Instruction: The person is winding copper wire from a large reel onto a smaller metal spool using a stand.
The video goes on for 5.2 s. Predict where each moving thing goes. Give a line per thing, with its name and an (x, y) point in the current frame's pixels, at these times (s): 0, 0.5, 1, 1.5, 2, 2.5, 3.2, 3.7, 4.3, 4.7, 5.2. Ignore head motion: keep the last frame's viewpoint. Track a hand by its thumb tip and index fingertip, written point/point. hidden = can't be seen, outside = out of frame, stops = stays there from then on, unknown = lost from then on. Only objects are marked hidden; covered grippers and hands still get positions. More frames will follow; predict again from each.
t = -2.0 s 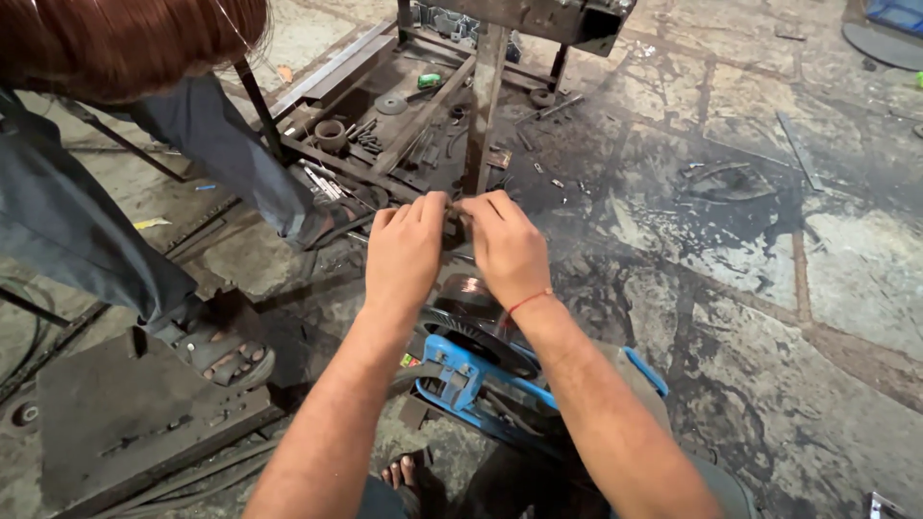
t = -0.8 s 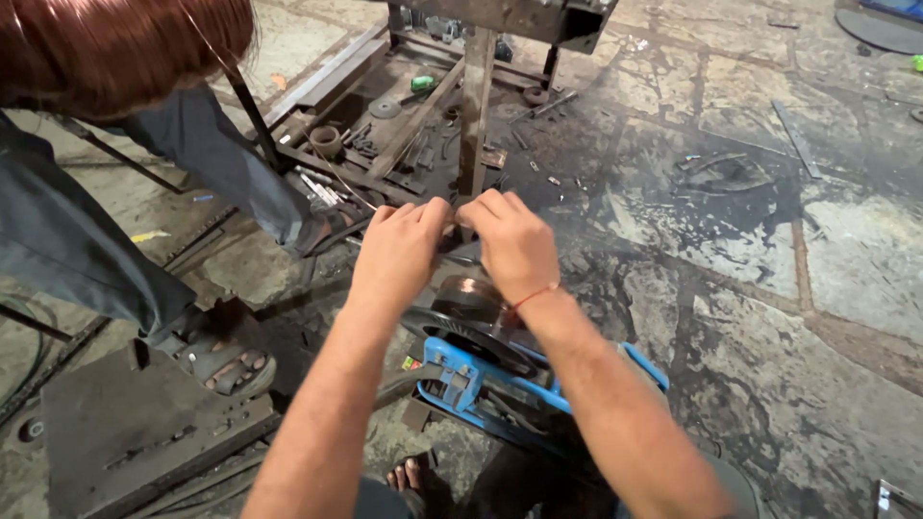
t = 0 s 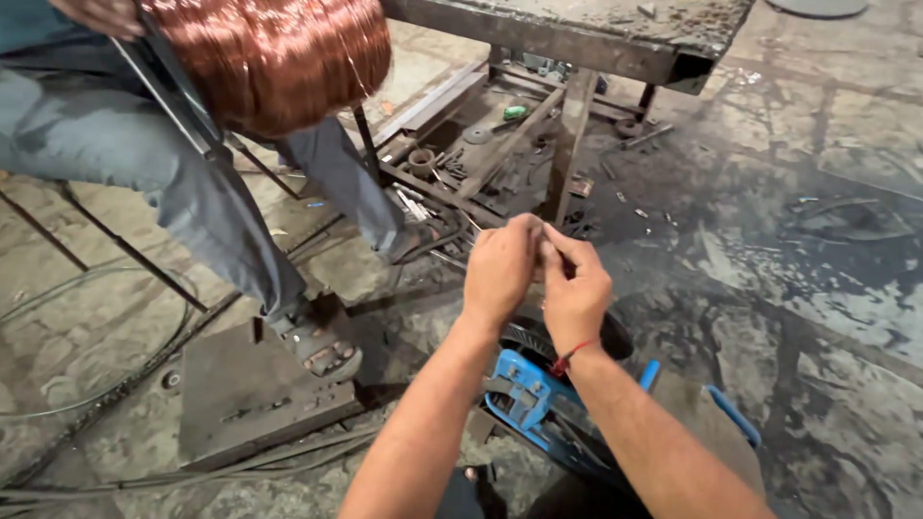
thin copper wire strand: (539, 229) (547, 229) (545, 237) (547, 243) (542, 246) (540, 237) (536, 245) (537, 248) (540, 243) (550, 241) (540, 244)
left hand: (537, 236)/(537, 224) (527, 245)/(540, 227) (532, 248)/(532, 241) (518, 252)/(531, 242) (519, 252)/(536, 241) (519, 239)/(531, 236) (520, 246)/(526, 243) (526, 271)/(524, 262) (516, 248)/(531, 240) (528, 244)/(538, 239) (527, 245)/(535, 241)
right hand: (548, 245)/(550, 229) (558, 238)/(556, 219) (554, 247)/(558, 244) (562, 258)/(554, 245) (550, 248)/(542, 260) (561, 244)/(553, 235) (553, 249)/(546, 242) (551, 271)/(542, 253) (571, 256)/(550, 241) (585, 252)/(562, 234) (541, 248)/(535, 244)

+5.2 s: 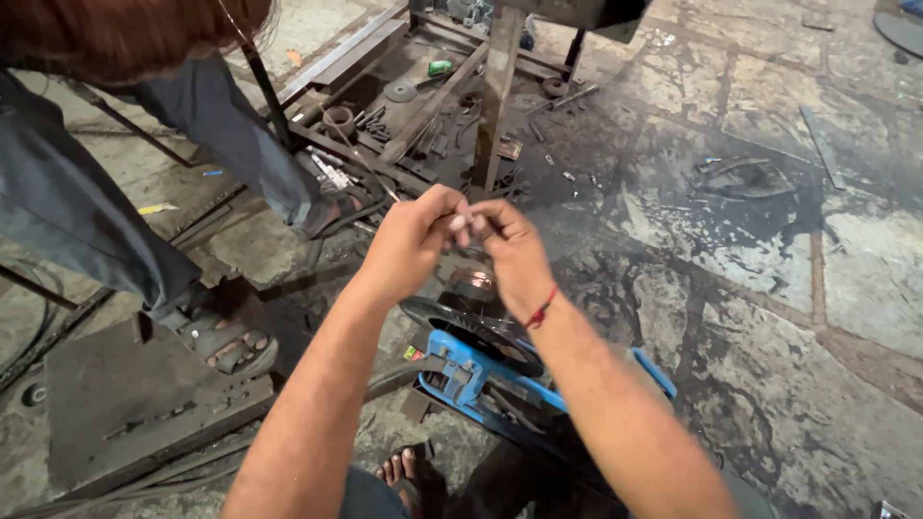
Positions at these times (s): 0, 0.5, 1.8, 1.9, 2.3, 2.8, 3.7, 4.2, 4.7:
thin copper wire strand: (469, 218) (474, 208) (476, 218) (471, 222) (464, 219) (465, 222) (476, 238) (475, 220) (480, 216)
right hand: (470, 221)/(464, 216) (481, 216)/(482, 213) (487, 220)/(483, 216) (482, 221)/(478, 217) (474, 223)/(474, 223) (478, 222)/(480, 214) (497, 241)/(499, 237) (485, 225)/(484, 226) (493, 224)/(496, 217)

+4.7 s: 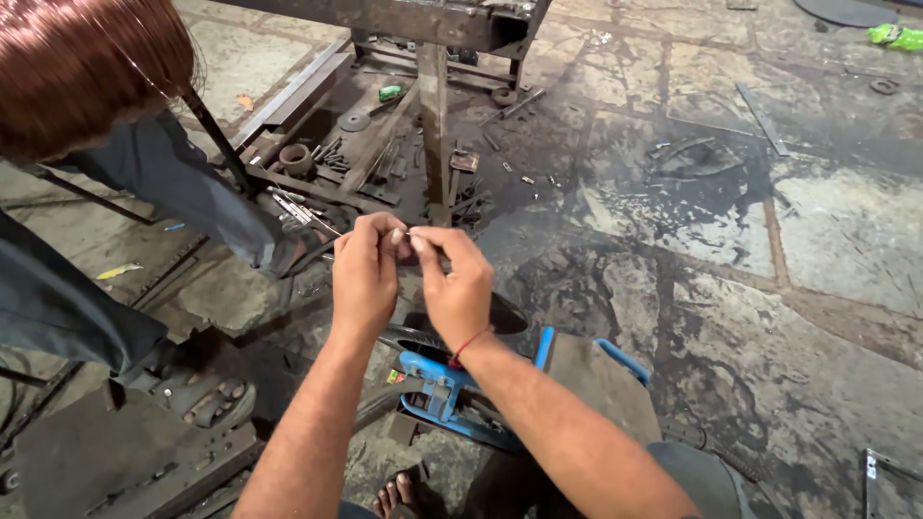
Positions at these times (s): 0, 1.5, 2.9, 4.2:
thin copper wire strand: (407, 234) (414, 240) (417, 230) (381, 255)
left hand: (397, 232)/(395, 227) (393, 246)/(402, 235) (409, 238)/(407, 233) (366, 257)/(367, 250)
right hand: (418, 240)/(420, 232) (424, 238)/(425, 238) (426, 233)/(432, 232) (401, 259)/(405, 254)

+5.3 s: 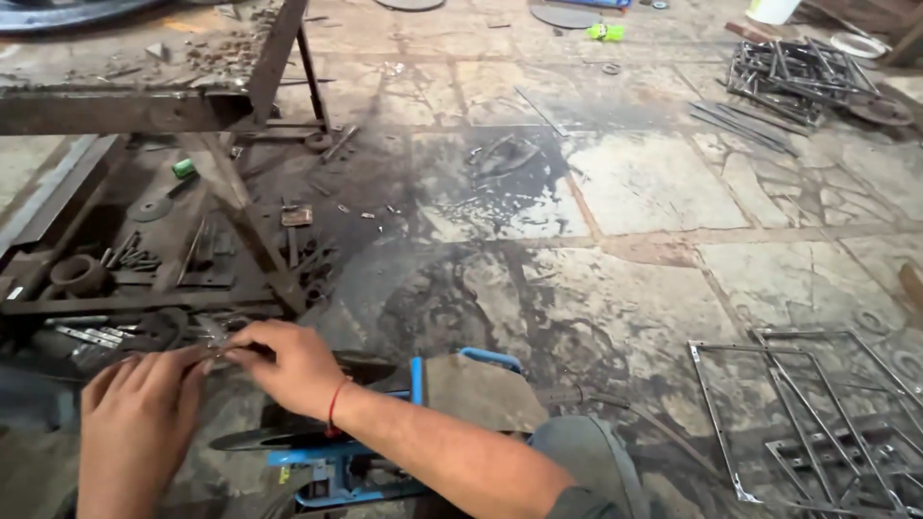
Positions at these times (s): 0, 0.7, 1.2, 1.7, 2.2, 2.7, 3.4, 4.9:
thin copper wire strand: (218, 353) (200, 356) (163, 362) (203, 353) (181, 363) (203, 359) (203, 339) (180, 313)
left hand: (201, 369)/(195, 356) (183, 373)/(179, 361) (159, 363)/(151, 355) (164, 376)/(179, 360) (183, 359)/(176, 352) (172, 376)/(184, 363) (175, 365)/(182, 351) (104, 354)/(96, 346)
right hand: (231, 354)/(228, 345) (217, 354)/(218, 347) (172, 370)/(170, 355) (215, 344)/(216, 343) (197, 368)/(199, 358) (212, 353)/(211, 356) (216, 331)/(215, 335) (278, 287)/(282, 285)

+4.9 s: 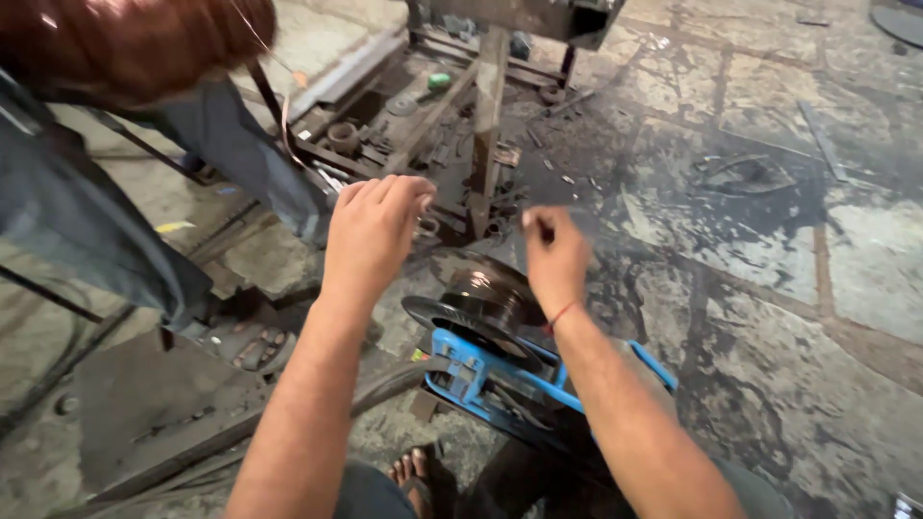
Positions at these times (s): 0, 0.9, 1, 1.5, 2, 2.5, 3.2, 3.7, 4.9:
thin copper wire strand: (469, 198) (482, 237) (468, 250) (402, 236) (394, 253) (400, 251) (387, 269) (406, 283) (425, 244)
small black spool: (486, 298) (486, 298) (486, 298) (465, 300) (477, 307) (484, 301) (471, 305) (459, 315) (488, 301)
left hand: (428, 203)/(427, 194) (503, 293)/(500, 267) (515, 297)/(518, 284) (377, 217)/(395, 215) (365, 230)/(381, 231) (366, 229)/(382, 231) (378, 257)/(389, 272) (416, 289)/(406, 300) (410, 233)/(418, 227)
right hand: (532, 212)/(534, 211) (495, 250)/(492, 245) (484, 248)/(482, 243) (484, 305)/(483, 267) (536, 370)/(562, 294) (504, 343)/(529, 261) (514, 352)/(529, 273) (503, 356)/(515, 275) (526, 317)/(564, 298)

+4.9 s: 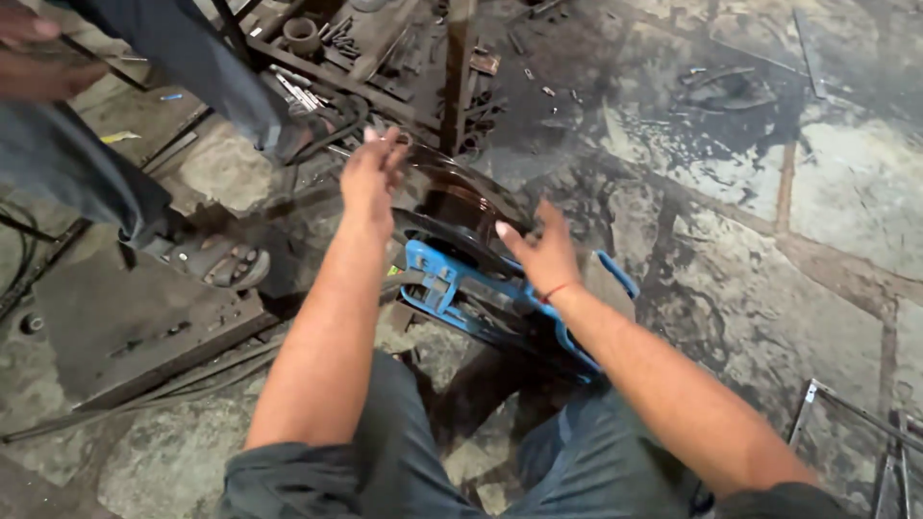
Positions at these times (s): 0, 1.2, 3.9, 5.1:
thin copper wire strand: (395, 153) (252, 77) hidden (221, 264)
small black spool: (461, 212) (448, 214) (463, 232) (421, 223)
left hand: (378, 140)/(387, 134) (98, 12)/(114, 8) outside (458, 297)/(471, 253)
right hand: (501, 230)/(540, 211) (508, 285)/(535, 211) (409, 242)/(422, 155) (471, 253)/(464, 214)

